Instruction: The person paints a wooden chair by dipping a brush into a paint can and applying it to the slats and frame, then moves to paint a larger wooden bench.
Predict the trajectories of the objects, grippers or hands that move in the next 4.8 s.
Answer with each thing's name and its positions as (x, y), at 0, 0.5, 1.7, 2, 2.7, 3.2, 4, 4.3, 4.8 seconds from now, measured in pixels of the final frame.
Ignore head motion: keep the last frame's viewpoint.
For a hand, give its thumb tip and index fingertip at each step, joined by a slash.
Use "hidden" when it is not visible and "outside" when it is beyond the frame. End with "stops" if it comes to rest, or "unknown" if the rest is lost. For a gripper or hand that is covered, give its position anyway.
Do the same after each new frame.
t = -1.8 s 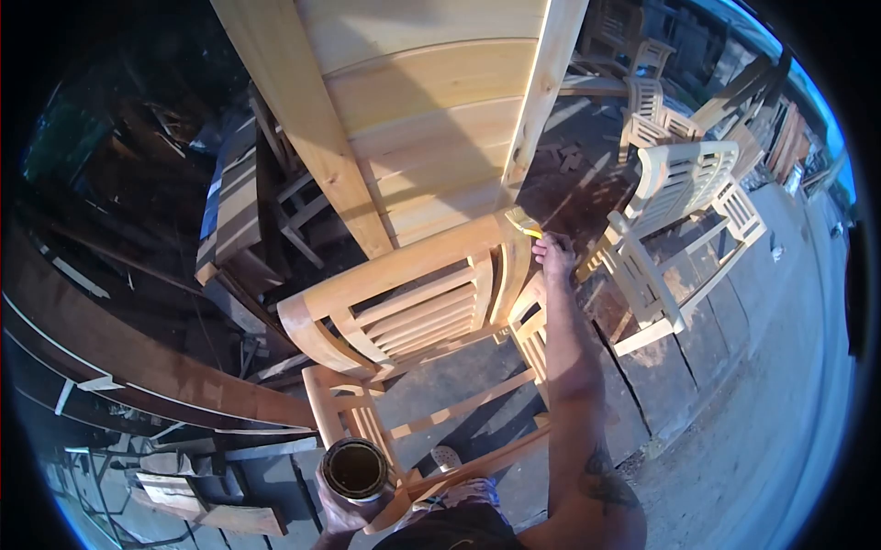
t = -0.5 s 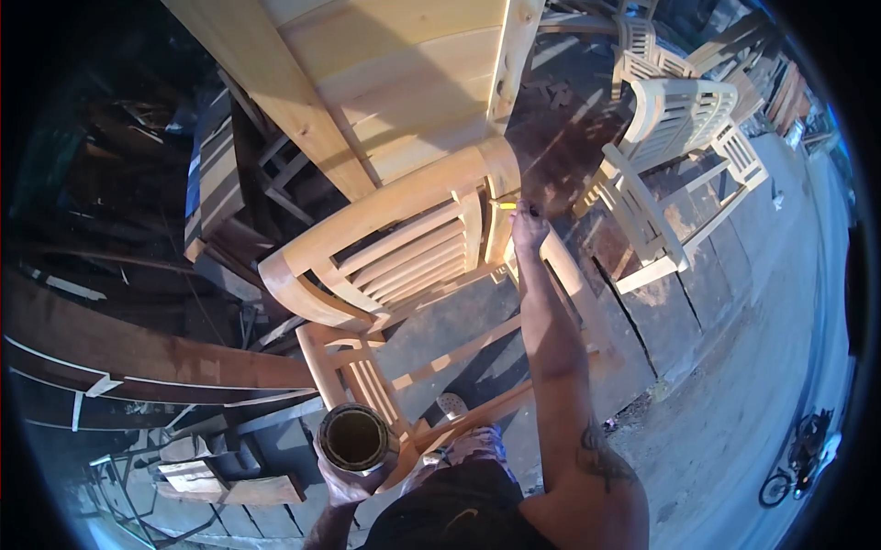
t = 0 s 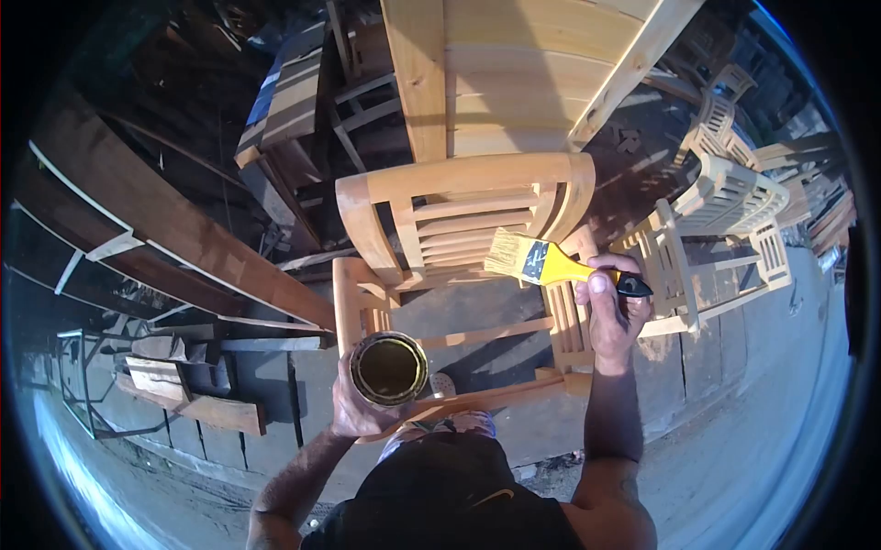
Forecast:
open metal paint can: (388, 370) (346, 442) (289, 468) (285, 449) (294, 424) (275, 419) (249, 412) (273, 403) hidden
yellow-handled paintbrush: (557, 265) (344, 450) (332, 458) (374, 377) (338, 227) (325, 213) (358, 270) (394, 308) (389, 296)
left hand: (414, 403)/(367, 341) (373, 467)/(321, 415) (317, 494)/(260, 447) (314, 479)/(257, 430) (325, 447)/(272, 408) (297, 445)/(256, 402) (272, 436)/(238, 394) (295, 428)/(263, 387) unknown
right hand: (593, 276)/(592, 263) (340, 458)/(334, 444) (342, 452)/(344, 442) (402, 372)/(392, 371) (336, 242)/(335, 233) (327, 225)/(324, 217) (360, 284)/(359, 277) (397, 317)/(403, 310) (389, 302)/(391, 295)

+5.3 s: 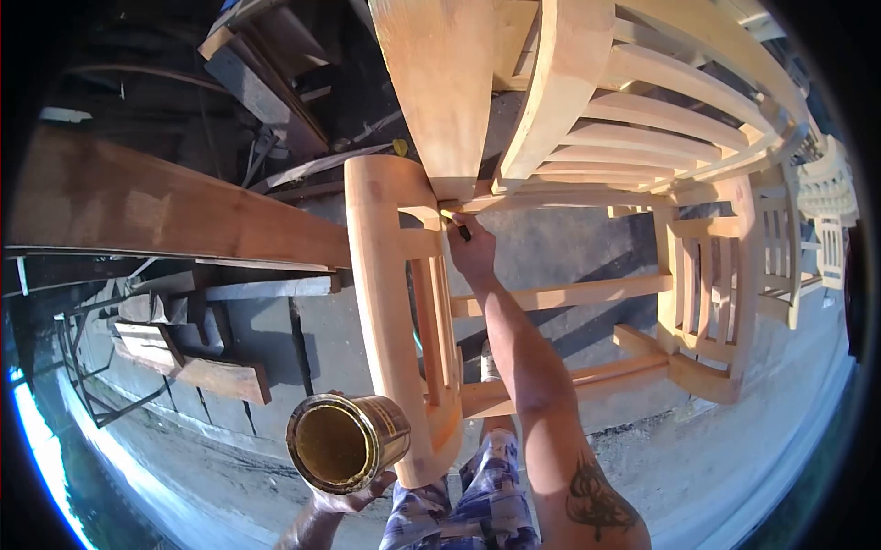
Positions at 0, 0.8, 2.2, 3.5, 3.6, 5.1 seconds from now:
open metal paint can: hidden hidden hidden (340, 446) (336, 450) (285, 508)
yellow-handled paintbrush: (454, 223) (476, 228) (472, 225) (446, 211) (451, 210) (443, 176)
right hand: (454, 229)/(454, 218) (473, 234)/(476, 226) (480, 233)/(477, 228) (461, 210)/(458, 209) (463, 208)/(460, 206) (463, 170)/(459, 170)

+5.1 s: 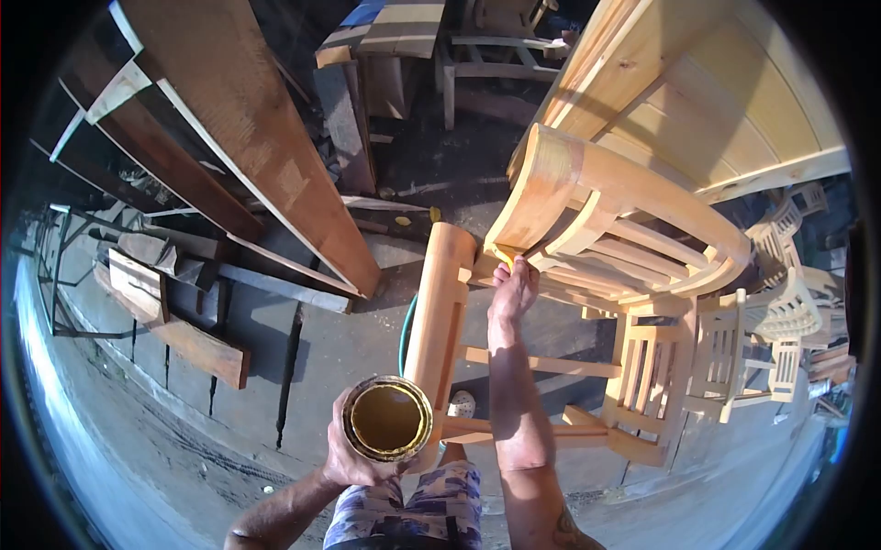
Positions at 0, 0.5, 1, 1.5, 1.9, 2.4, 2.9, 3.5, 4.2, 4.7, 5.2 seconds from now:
open metal paint can: (387, 419) (352, 446) (352, 441) (351, 449) (370, 443) (398, 440) (399, 459) (396, 459) (409, 477) (400, 496) (407, 523)
yellow-handled paintbrush: (508, 258) (570, 187) (496, 271) (558, 213) (558, 224) (525, 266) (543, 246) (545, 249) (560, 243) (515, 277) (617, 371)
left hand: (416, 463)/(372, 384) (376, 490)/(325, 411) (380, 485)/(331, 403) (385, 501)/(330, 411) (404, 493)/(350, 405) (426, 486)/(382, 403) (429, 502)/(379, 419) (425, 501)/(378, 423) (438, 521)/(399, 444) (426, 536)/(391, 461) outside/(405, 500)
right hand: (521, 259)/(516, 258) (589, 217)/(583, 204) (497, 282)/(499, 276) (579, 226)/(573, 215) (562, 260)/(562, 247) (531, 291)/(530, 284) (561, 250)/(554, 245) (551, 279)/(550, 269) (572, 254)/(568, 248) (523, 284)/(519, 281) (622, 395)/(625, 384)

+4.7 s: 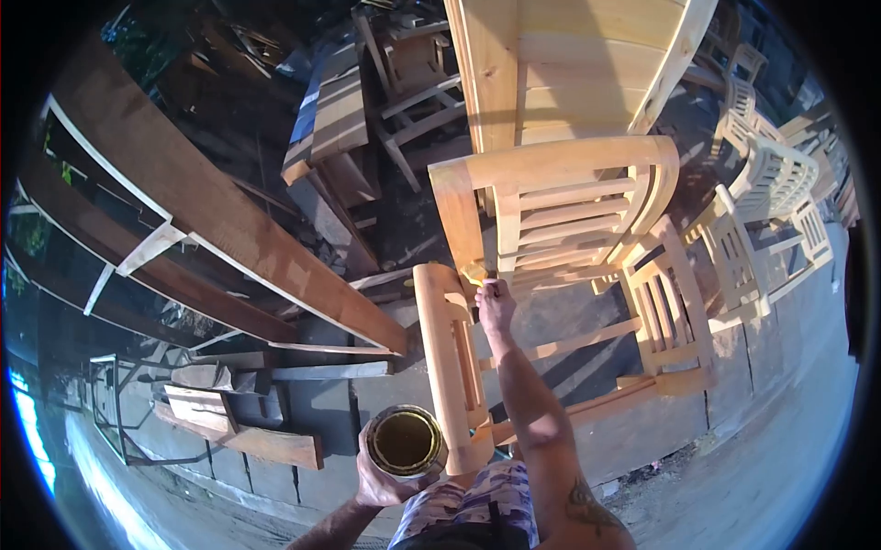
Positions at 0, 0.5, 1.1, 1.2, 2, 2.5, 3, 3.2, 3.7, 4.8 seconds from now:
open metal paint can: (405, 443) (409, 458) (664, 492) (706, 489) (823, 432) hidden hidden hidden hidden hidden
yellow-handled paintbrush: (478, 279) (551, 302) (632, 476) (638, 492) outside (735, 508) (791, 458) (817, 420) (818, 407) (844, 345)
left hand: (436, 476)/(391, 416) (439, 495)/(399, 435) (650, 527)/(666, 483) (685, 531)/(709, 483) (811, 458)/(826, 422) unknown
right hand: (485, 281)/(482, 281) (568, 319)/(568, 311) (661, 516)/(656, 518) (660, 539)/(655, 541) outside (740, 509)/(736, 509) (795, 459)/(792, 459) (820, 421)/(817, 422) (821, 407)/(818, 409) (846, 344)/(844, 346)

